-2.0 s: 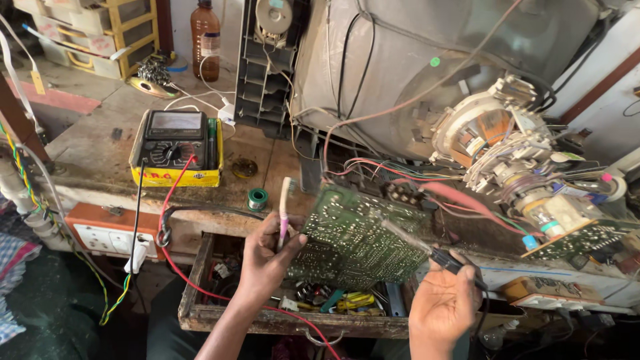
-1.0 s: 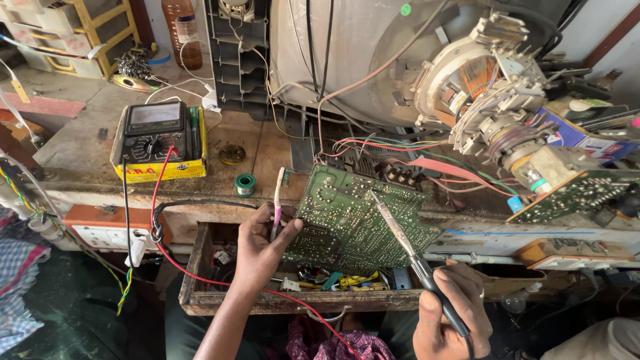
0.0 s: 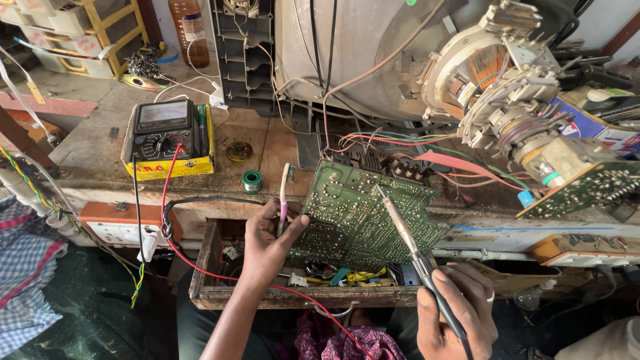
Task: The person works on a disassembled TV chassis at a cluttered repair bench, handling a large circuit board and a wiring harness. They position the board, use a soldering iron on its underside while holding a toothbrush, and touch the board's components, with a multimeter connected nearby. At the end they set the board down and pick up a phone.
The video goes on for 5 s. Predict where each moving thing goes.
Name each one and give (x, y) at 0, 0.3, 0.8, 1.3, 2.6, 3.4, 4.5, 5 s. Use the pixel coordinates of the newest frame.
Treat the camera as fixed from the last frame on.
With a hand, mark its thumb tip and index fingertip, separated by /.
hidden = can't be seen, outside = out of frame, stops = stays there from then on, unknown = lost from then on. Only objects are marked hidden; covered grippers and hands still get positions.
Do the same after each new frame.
pink and white toothbrush: (283, 199) (283, 199) (287, 204) (344, 202) (300, 206) stops
black-handled soldering iron: (418, 258) (416, 259) (417, 259) (428, 265) (470, 221) (479, 193) (479, 206) (478, 206)
left hand: (304, 218)/(300, 211) (304, 219)/(300, 213) (295, 213)/(294, 196) (339, 206)/(327, 207) (308, 214)/(289, 225) (309, 215)/(302, 218) stops
right hand: (424, 283)/(438, 270) (421, 286)/(435, 271) (422, 284)/(437, 270) (440, 292)/(456, 281) (523, 232)/(500, 229) (542, 191)/(519, 199) (538, 209)/(511, 213) (535, 211)/(514, 213)

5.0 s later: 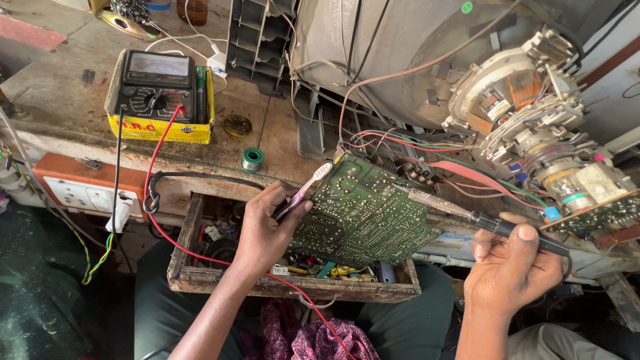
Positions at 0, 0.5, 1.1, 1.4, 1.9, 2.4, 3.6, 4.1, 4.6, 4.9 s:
black-handled soldering iron: (474, 216) (473, 212) (477, 224) (467, 221) (466, 219) (467, 234) (455, 233) (445, 230) (447, 236) (444, 236)
right hand: (527, 227)/(504, 226) (511, 215)/(497, 219) (526, 237)/(496, 236) (514, 231)/(489, 230) (514, 228)/(490, 229) (507, 258)/(491, 247) (489, 252)/(477, 242) (484, 246)/(462, 242) (479, 256)/(471, 241) (471, 259)/(470, 242)

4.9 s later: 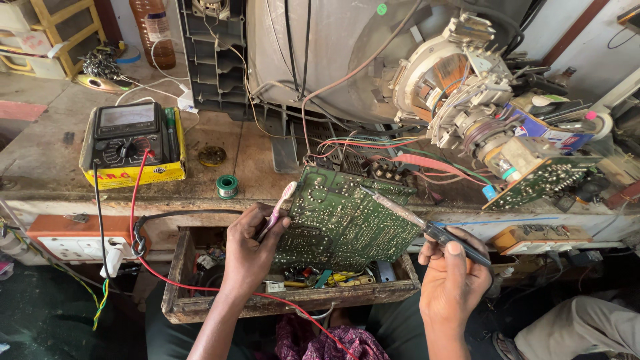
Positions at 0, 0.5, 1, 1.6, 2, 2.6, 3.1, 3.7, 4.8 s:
pink and white toothbrush: (276, 211) (274, 211) (273, 212) (274, 212) (277, 212) (277, 213) (277, 212) (274, 213) (294, 234)
black-handled soldering iron: (426, 227) (386, 264) (372, 264) (397, 266) (394, 262) (398, 252) (401, 253) (400, 251) (502, 257)
left hand: (287, 221)/(282, 220) (285, 221)/(280, 220) (284, 221)/(278, 220) (285, 221)/(279, 221) (287, 220)/(280, 222) (287, 220)/(282, 221) (287, 221)/(282, 220) (279, 220)/(272, 215) (282, 239)/(281, 234)
right hand: (455, 245)/(453, 228) (387, 297)/(398, 282) (369, 288)/(376, 277) (390, 294)/(402, 279) (407, 290)/(414, 269) (415, 278)/(419, 258) (416, 279)/(423, 258) (417, 278)/(421, 257) (530, 281)/(511, 277)

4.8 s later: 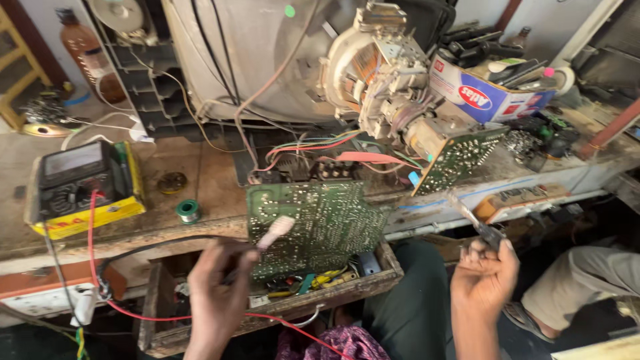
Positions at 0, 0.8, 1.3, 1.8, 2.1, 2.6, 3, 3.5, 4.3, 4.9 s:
large green circuit board: (312, 228) (312, 227) (312, 227) (313, 228) (324, 229) (333, 236) (334, 235) (337, 239) (329, 235) (326, 236)
pink and white toothbrush: (263, 245) (238, 244) (238, 242) (240, 240) (249, 242) (248, 250) (251, 253) (258, 267) (251, 270) (241, 269)
black-handled soldering iron: (480, 227) (404, 246) (379, 236) (362, 250) (356, 263) (350, 273) (341, 269) (332, 266) (388, 259) (327, 271)
left hand: (252, 253)/(250, 248) (252, 252)/(248, 247) (252, 249)/(250, 244) (253, 245)/(247, 260) (263, 245)/(255, 261) (265, 250)/(262, 263) (271, 252)/(267, 260) (281, 255)/(272, 260) (277, 253)/(266, 263) (270, 258)/(260, 265)
right hand: (509, 246)/(491, 246) (443, 267)/(430, 252) (405, 256)/(404, 236) (379, 276)/(383, 255) (359, 289)/(369, 273) (347, 302)/(355, 287) (334, 301)/(344, 285) (319, 299)/(329, 281) (357, 280)/(375, 263) (329, 293)/(345, 272)

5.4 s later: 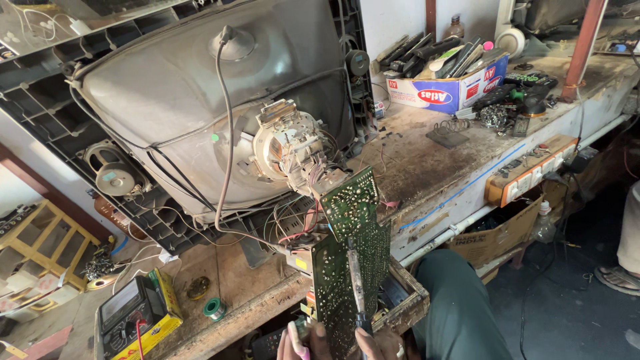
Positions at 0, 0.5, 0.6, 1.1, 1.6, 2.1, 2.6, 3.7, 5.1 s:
large green circuit board: (350, 282) (346, 287) (345, 288) (346, 289) (356, 281) (336, 274) (338, 278) (323, 276) (326, 274)
pink and white toothbrush: (299, 346) (294, 357) (292, 356) (289, 356) (309, 354) (264, 325) (270, 322) (281, 325) (281, 322)
black-handled soldering iron: (361, 314) (368, 316) (366, 317) (365, 318) (407, 297) (380, 292) (385, 287) (356, 246) (334, 268)
left hand: (309, 322)/(304, 332) (308, 325)/(303, 336) (308, 326)/(303, 336) (309, 328)/(304, 338) (312, 328)/(306, 337) (283, 318)/(284, 321) (288, 315)/(290, 320) (288, 320)/(282, 311) (293, 320)/(289, 319)
right hand: (374, 329)/(382, 299) (372, 346)/(373, 314) (367, 349)/(367, 317) (363, 351)/(361, 322) (397, 336)/(402, 310) (406, 336)/(402, 298) (418, 308)/(410, 286) (376, 242)/(369, 230) (329, 275)/(333, 265)

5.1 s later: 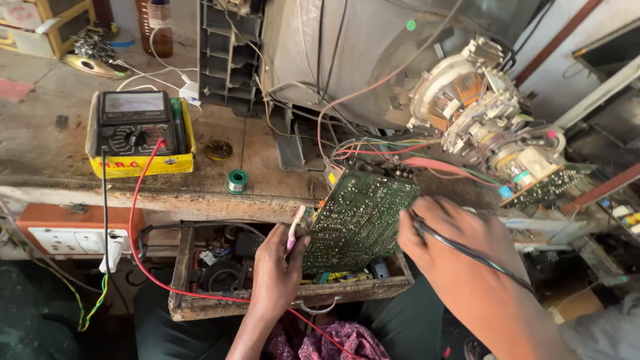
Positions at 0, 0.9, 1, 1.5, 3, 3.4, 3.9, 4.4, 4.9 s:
large green circuit board: (361, 221) (362, 221) (361, 221) (362, 220) (355, 228) (356, 228) (352, 228) (345, 228) (343, 226)
pink and white toothbrush: (292, 234) (291, 235) (291, 235) (292, 235) (285, 240) (280, 239) (267, 238) (260, 239) (260, 236)
black-handled soldering iron: (418, 224) (422, 237) (420, 236) (421, 235) (401, 215) (420, 259) (404, 259) (401, 248) (396, 246)
left hand: (305, 239)/(301, 236) (304, 240)/(301, 236) (305, 240)/(301, 235) (306, 240)/(301, 234) (303, 244)/(301, 241) (302, 242)/(299, 239) (295, 239)/(290, 239) (288, 240)/(283, 239) (291, 240)/(282, 240)
right hand: (408, 226)/(419, 221) (431, 245)/(436, 228) (429, 244)/(435, 228) (427, 244)/(432, 226) (394, 241)/(393, 241) (417, 276)/(428, 258) (428, 283)/(420, 265) (423, 267)/(418, 249) (415, 267)/(408, 249)

